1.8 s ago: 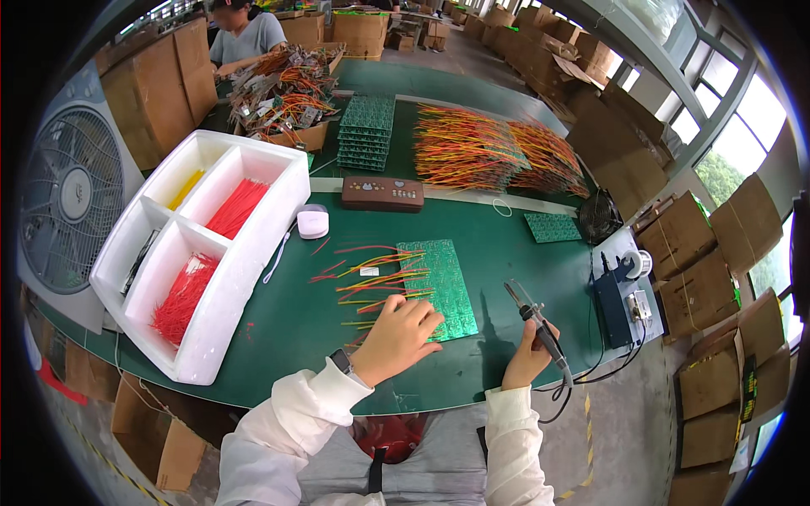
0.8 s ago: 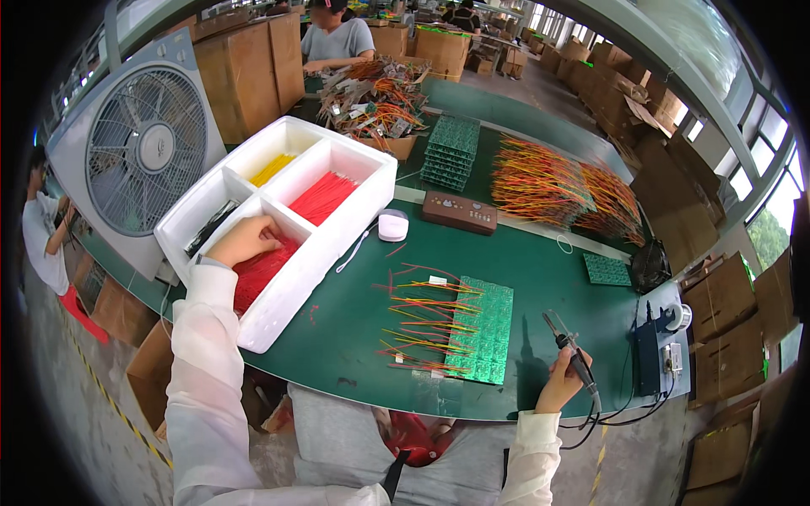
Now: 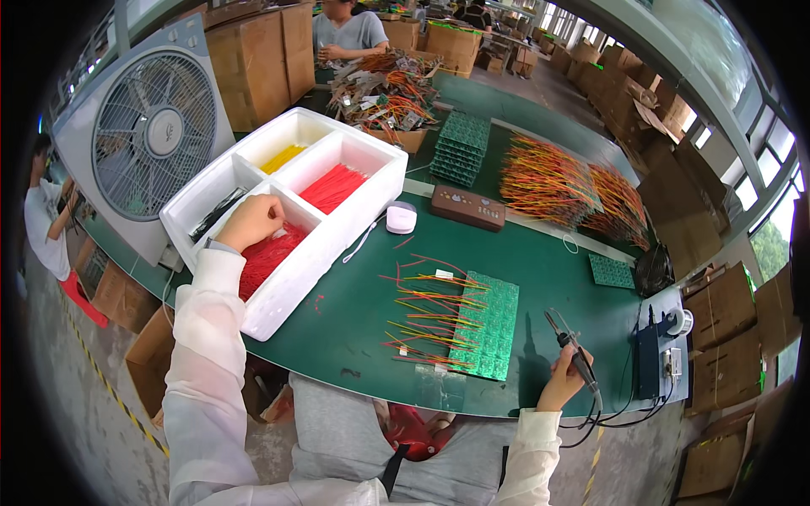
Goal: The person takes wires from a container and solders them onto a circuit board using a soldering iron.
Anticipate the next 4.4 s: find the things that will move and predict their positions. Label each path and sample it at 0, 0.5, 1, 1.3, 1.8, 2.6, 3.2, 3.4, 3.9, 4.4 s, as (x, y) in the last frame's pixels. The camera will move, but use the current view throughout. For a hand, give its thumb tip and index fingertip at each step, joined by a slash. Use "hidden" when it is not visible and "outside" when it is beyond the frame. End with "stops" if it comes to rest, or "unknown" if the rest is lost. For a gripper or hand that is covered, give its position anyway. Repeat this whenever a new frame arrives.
soldering iron: (577, 358) (575, 360) (573, 362) (570, 324) (562, 335) (554, 337) stops
short red wire: (280, 220) (354, 244) (437, 270) (483, 285) (486, 294) stops
left hand: (278, 221)/(276, 221) (337, 218)/(335, 216) (486, 275)/(484, 274) (484, 284)/(485, 281) (487, 295)/(487, 291) stops
right hand: (569, 346)/(571, 346) (565, 348)/(569, 348) (564, 349)/(568, 349) (555, 316)/(564, 315) (546, 326)/(556, 326) (534, 327)/(546, 330) (534, 326)/(543, 331) (534, 327)/(543, 331) (532, 327)/(544, 326) (528, 331)/(543, 324)

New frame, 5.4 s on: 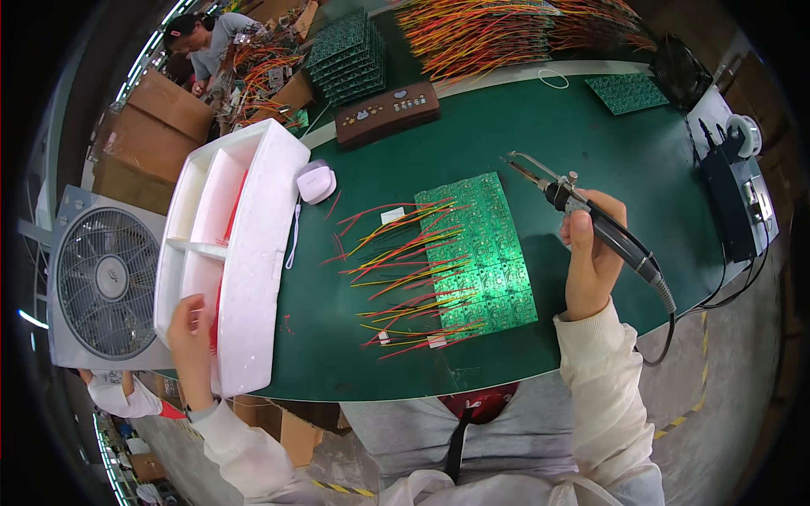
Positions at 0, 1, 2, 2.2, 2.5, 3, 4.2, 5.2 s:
soldering iron: (595, 219) (603, 216) (596, 213) (592, 220) (601, 250) (590, 257) (584, 263) (577, 270)
short red wire: hidden hidden (405, 237) (442, 206) (470, 235) (463, 237) hidden hidden
left hand: (207, 310)/(203, 297) (224, 291)/(218, 286) (393, 244)/(391, 238) (444, 217)/(442, 210) (468, 238)/(468, 233) (470, 238)/(466, 235) unknown
right hand: (576, 213)/(578, 197) (581, 200)/(576, 195) (578, 200)/(578, 195) (564, 212)/(575, 202) (575, 235)/(585, 234) (570, 243)/(579, 242) (562, 254)/(572, 251) (549, 265)/(562, 253)

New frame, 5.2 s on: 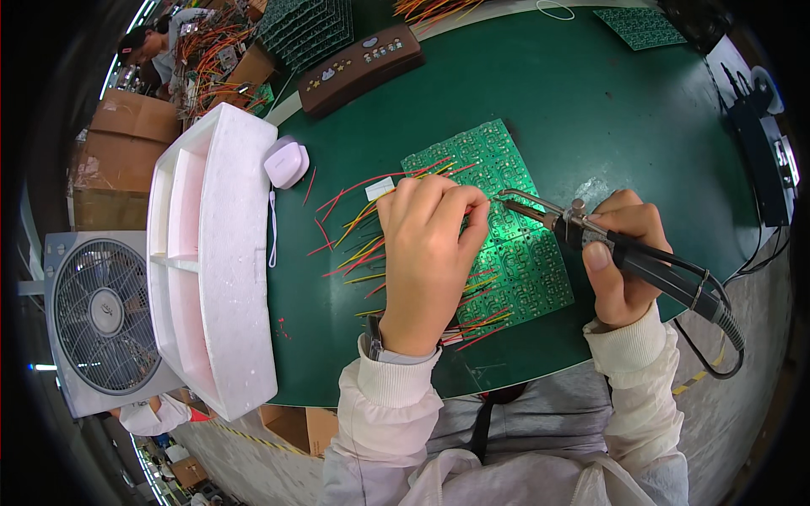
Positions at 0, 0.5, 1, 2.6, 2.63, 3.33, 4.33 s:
soldering iron: (620, 250) (617, 248) (622, 250) (649, 190) (650, 189) (655, 205) (656, 264)
short red wire: (324, 234) (324, 234) (324, 234) hidden hidden (285, 205) (490, 245)
right hand: (584, 244)/(599, 226) (581, 240)/(599, 222) (588, 243)/(606, 224) (629, 181)/(639, 159) (629, 181)/(640, 159) (628, 194)/(644, 176) (634, 244)/(646, 246)

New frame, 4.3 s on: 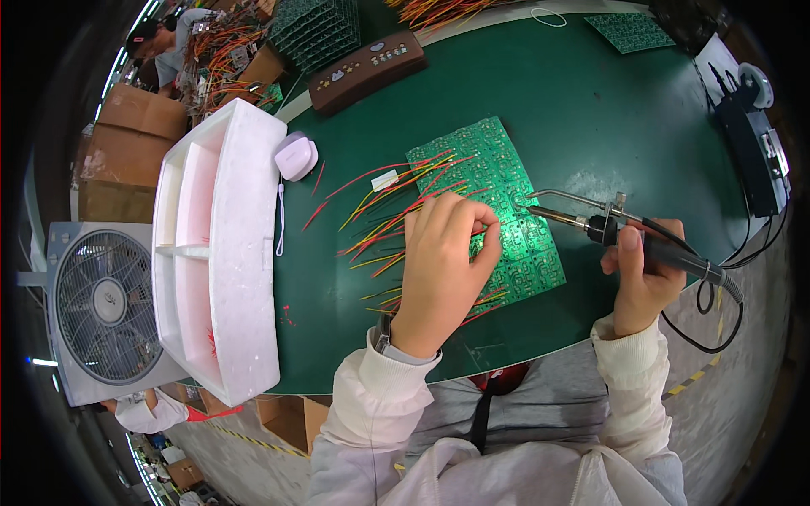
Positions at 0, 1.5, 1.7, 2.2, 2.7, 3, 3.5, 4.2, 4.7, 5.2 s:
soldering iron: (643, 244) (623, 248) (621, 251) (617, 260) (622, 257) (622, 256) (645, 231) (646, 225) (647, 226) (639, 232)
green circuit board with wires: (489, 211) (489, 211) (489, 211) (489, 211) (489, 211) (489, 211) (481, 174) stops
short red wire: (487, 229) (475, 218) (476, 217) (479, 217) (479, 217) (479, 217) (465, 189) (476, 178) stops
short red wire: (314, 215) (314, 215) (314, 215) (314, 215) (314, 215) (314, 215) (314, 215) (318, 206) (389, 209) (486, 217)
left hand: (491, 228)/(488, 226) (485, 217)/(481, 213) (485, 216)/(481, 214) (486, 216)/(482, 213) (485, 217)/(483, 215) (486, 217)/(483, 215) (477, 183)/(469, 176) (314, 204)/(309, 208) (487, 212)/(487, 204) (492, 223)/(490, 216)
right hand: (621, 225)/(632, 228) (604, 237)/(617, 231) (600, 243)/(615, 229) (593, 255)/(612, 235) (599, 252)/(619, 235) (598, 252)/(619, 233) (629, 219)/(640, 212) (636, 213)/(638, 208) (630, 210)/(638, 213) (620, 214)/(632, 226)

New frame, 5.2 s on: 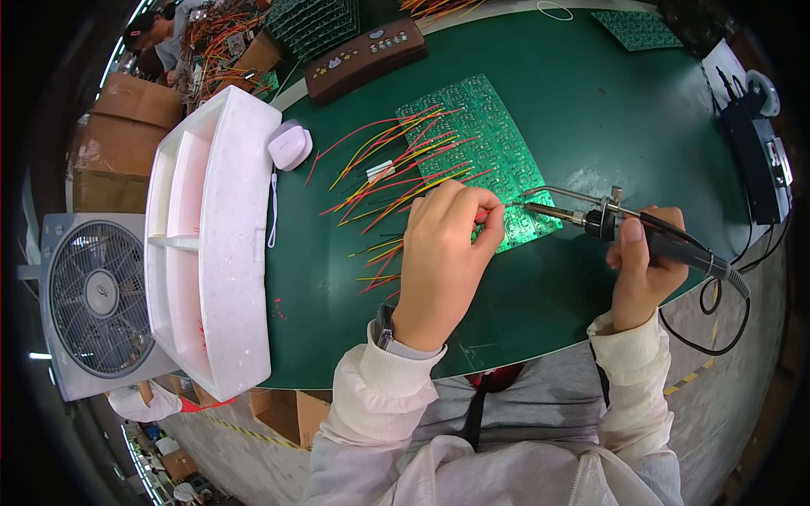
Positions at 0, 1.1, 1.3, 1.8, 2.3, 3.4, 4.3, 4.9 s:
soldering iron: (643, 235) (638, 236) (637, 239) (632, 249) (630, 249) (651, 236) (641, 266) (637, 267)
short red wire: (485, 214) (485, 213) (484, 213) (485, 214) (487, 214) (488, 192) stops
left hand: (491, 220)/(489, 212) (486, 215)/(484, 211) (486, 215)/(484, 211) (486, 215)/(484, 211) (487, 214)/(486, 211) (465, 201)/(464, 195) (497, 234)/(494, 230) (494, 235)/(491, 230)
right hand: (624, 216)/(635, 228) (620, 216)/(629, 223) (620, 225)/(627, 221) (606, 244)/(622, 223) (609, 243)/(624, 226) (647, 227)/(651, 213) (634, 251)/(642, 259) (626, 252)/(639, 264)

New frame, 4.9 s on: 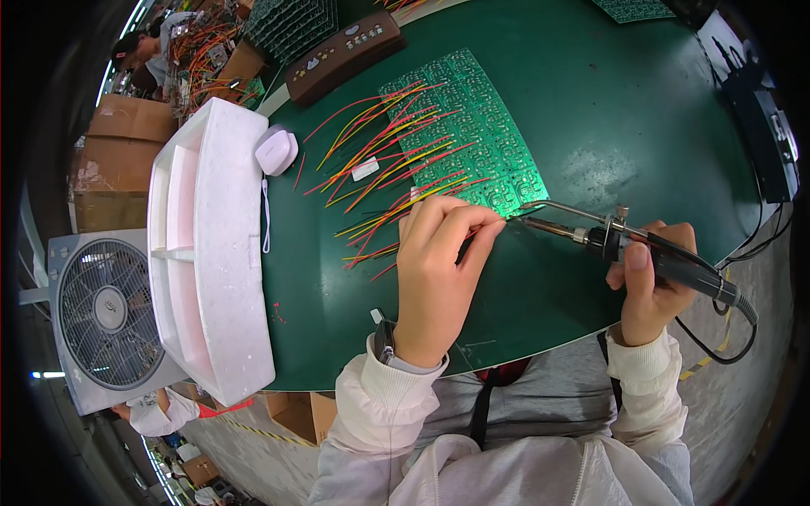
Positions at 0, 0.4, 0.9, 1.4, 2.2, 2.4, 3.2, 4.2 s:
soldering iron: (643, 254) (647, 274) (639, 274) (667, 258) (674, 204) (670, 195) (680, 195) (678, 195)
left hand: (489, 226)/(485, 221) (492, 227)/(489, 220) (495, 223)/(491, 218) (502, 224)/(494, 219) (516, 241)/(506, 224) (520, 279)/(511, 255) (200, 268)/(188, 261) (198, 266)/(198, 268)
right hand: (629, 239)/(645, 251) (620, 266)/(640, 252) (614, 268)/(637, 248) (667, 252)/(669, 237) (658, 183)/(659, 177) (654, 178)/(658, 172) (668, 173)/(664, 173) (668, 178)/(665, 180)

